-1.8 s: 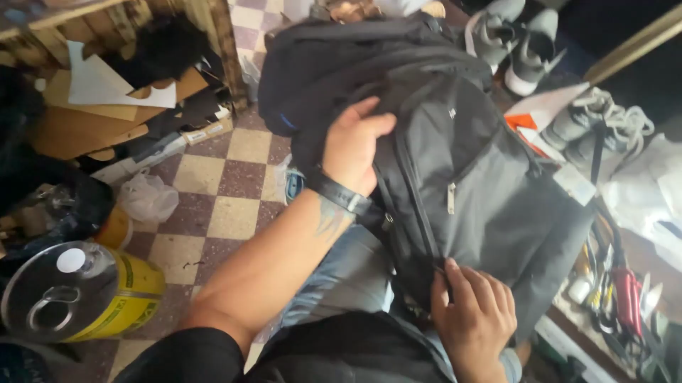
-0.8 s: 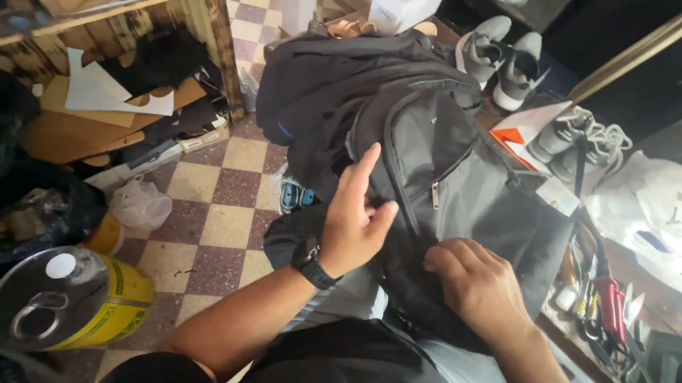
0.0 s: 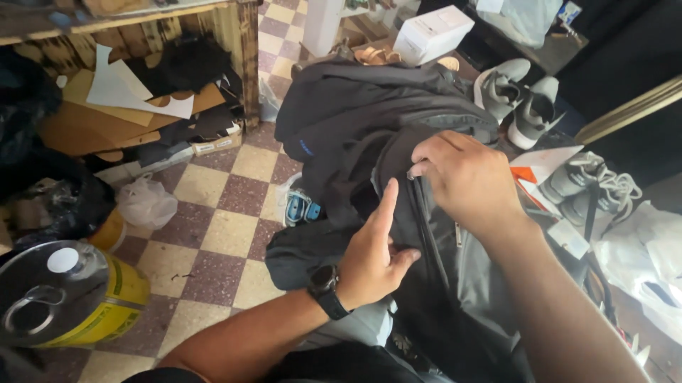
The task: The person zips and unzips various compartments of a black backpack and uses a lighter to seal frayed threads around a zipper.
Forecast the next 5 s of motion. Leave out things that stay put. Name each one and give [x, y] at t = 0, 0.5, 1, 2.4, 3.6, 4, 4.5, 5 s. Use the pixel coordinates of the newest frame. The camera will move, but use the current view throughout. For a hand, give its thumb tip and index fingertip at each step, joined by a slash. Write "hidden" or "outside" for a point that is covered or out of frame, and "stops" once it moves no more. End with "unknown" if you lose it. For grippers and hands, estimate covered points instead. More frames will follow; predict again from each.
black backpack: [464, 255] [452, 245] [451, 249] [448, 255] [447, 278] [445, 277] [452, 277] [450, 282]
metal zipper slider: [411, 176] [424, 139] [458, 132] [479, 146] [491, 175] [512, 209] [537, 250] [536, 244]
left hand: [415, 251]/[393, 178] [390, 261]/[380, 201] [368, 266]/[365, 212] [428, 167]/[422, 170] [475, 174]/[470, 172] [471, 174]/[458, 170] [455, 173]/[445, 175] [511, 240]/[514, 233]
right hand: [417, 160]/[421, 160] [432, 133]/[430, 138] [465, 128]/[462, 136] [481, 140]/[486, 145] [497, 182]/[492, 183] [521, 199]/[516, 203] [545, 251]/[536, 259] [550, 244]/[536, 251]

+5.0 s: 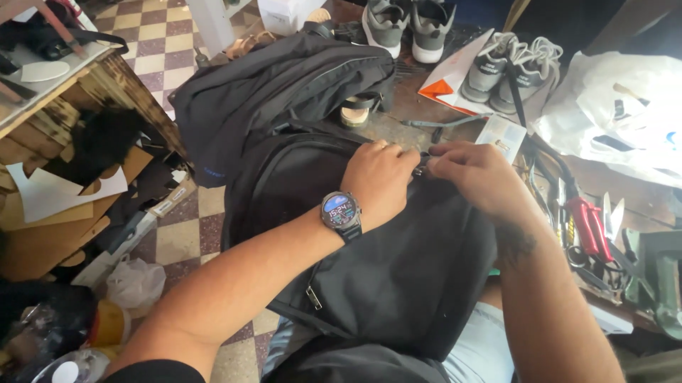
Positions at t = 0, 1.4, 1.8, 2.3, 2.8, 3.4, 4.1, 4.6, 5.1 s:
black backpack: [362, 245] [359, 239] [358, 240] [352, 237] [352, 238] [345, 236] stops
metal zipper slider: [420, 170] [404, 171] [410, 178] [455, 181] [441, 186] [422, 187] [419, 182] [413, 181] [426, 180]
left hand: [408, 173]/[411, 164] [397, 180]/[404, 163] [398, 179]/[407, 171] [386, 168]/[399, 166] [396, 171]/[399, 178] [395, 178]/[405, 175] [398, 178]/[406, 177] [398, 178]/[409, 176] [400, 178]/[412, 175]
right hand: [428, 164]/[426, 175] [408, 171]/[417, 175] [417, 178]/[424, 185] [469, 182]/[466, 184] [444, 188]/[444, 188] [435, 188]/[434, 179] [427, 180]/[428, 177] [424, 181]/[419, 175] [426, 188]/[433, 173]

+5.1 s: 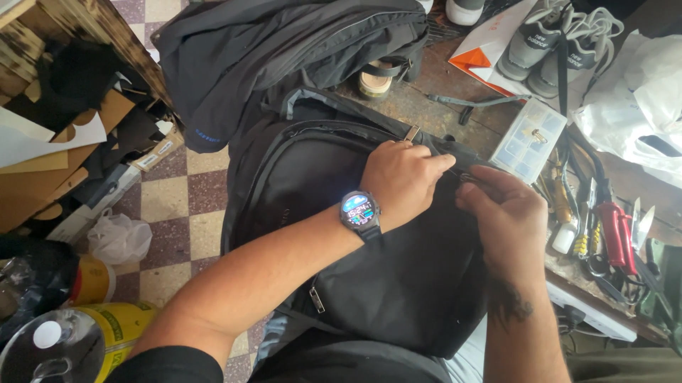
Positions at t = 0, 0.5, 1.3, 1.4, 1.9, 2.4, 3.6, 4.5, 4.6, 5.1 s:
metal zipper slider: [466, 178] [462, 179] [453, 175] [452, 175] [456, 172] [455, 172] [456, 175] [452, 176] stops
left hand: [434, 170]/[448, 169] [439, 169]/[449, 169] [436, 171]/[448, 170] [438, 170]/[449, 169] [432, 187]/[444, 180] [431, 170]/[429, 177] [435, 171]/[434, 183] [433, 173]/[431, 183] [433, 172]/[432, 185] [431, 172]/[433, 179]
right hand: [467, 188]/[475, 170] [475, 186]/[468, 174] [462, 181]/[460, 172] [462, 179]/[459, 172] [468, 177]/[465, 168] [470, 174]/[467, 168] [467, 178]/[469, 170] [467, 181]/[468, 172] [466, 181]/[466, 173] [464, 181]/[463, 177]

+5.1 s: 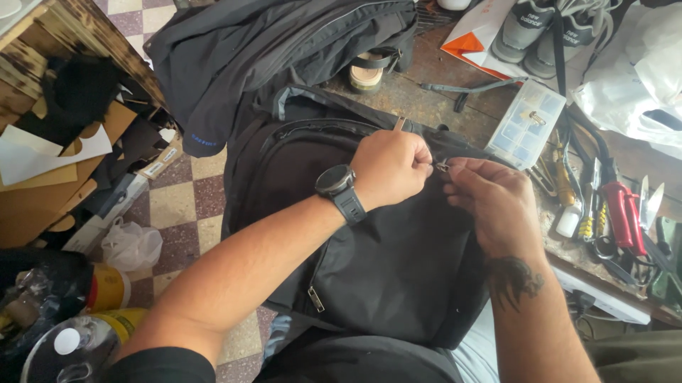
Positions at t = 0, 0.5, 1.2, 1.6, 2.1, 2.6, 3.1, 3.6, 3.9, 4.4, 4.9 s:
metal zipper slider: [441, 167] [444, 167] [445, 169] [441, 170] [443, 169] [446, 169] [469, 168] [454, 168] [452, 166] [449, 166] [446, 162]
left hand: [421, 162]/[424, 169] [424, 164]/[428, 174] [424, 164]/[424, 175] [424, 166]/[427, 174] [426, 168]/[429, 171] [426, 165]/[427, 168] [434, 152]/[445, 148] [429, 159]/[433, 165] [425, 159]/[440, 158] [424, 162]/[436, 164] [424, 156]/[431, 162]
right hand: [455, 169]/[454, 165] [458, 172]/[456, 167] [459, 176]/[454, 170] [458, 172]/[452, 172] [454, 172]/[452, 174] [457, 172]/[453, 171] [477, 173]/[475, 158] [466, 174]/[462, 162] [467, 171]/[458, 161] [458, 170]/[450, 162] [460, 172]/[452, 160]

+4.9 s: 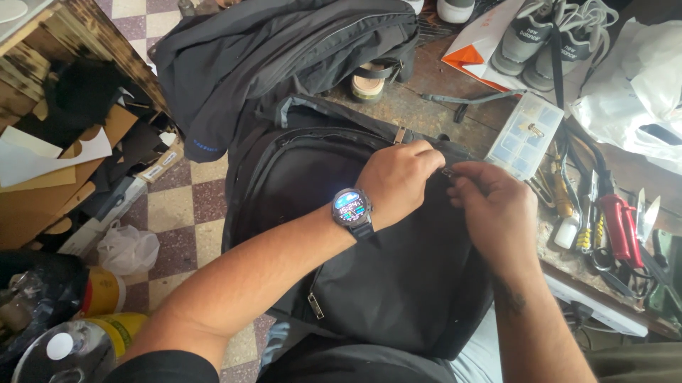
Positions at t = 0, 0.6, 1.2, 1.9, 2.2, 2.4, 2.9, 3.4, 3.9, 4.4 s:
left hand: [426, 166]/[432, 172] [429, 167]/[439, 164] [422, 176]/[424, 177] [426, 175]/[423, 184] [425, 176]/[424, 186] [424, 176]/[423, 187] [424, 174]/[421, 188] [424, 174]/[424, 187] [426, 175]/[428, 177] [422, 174]/[422, 186]

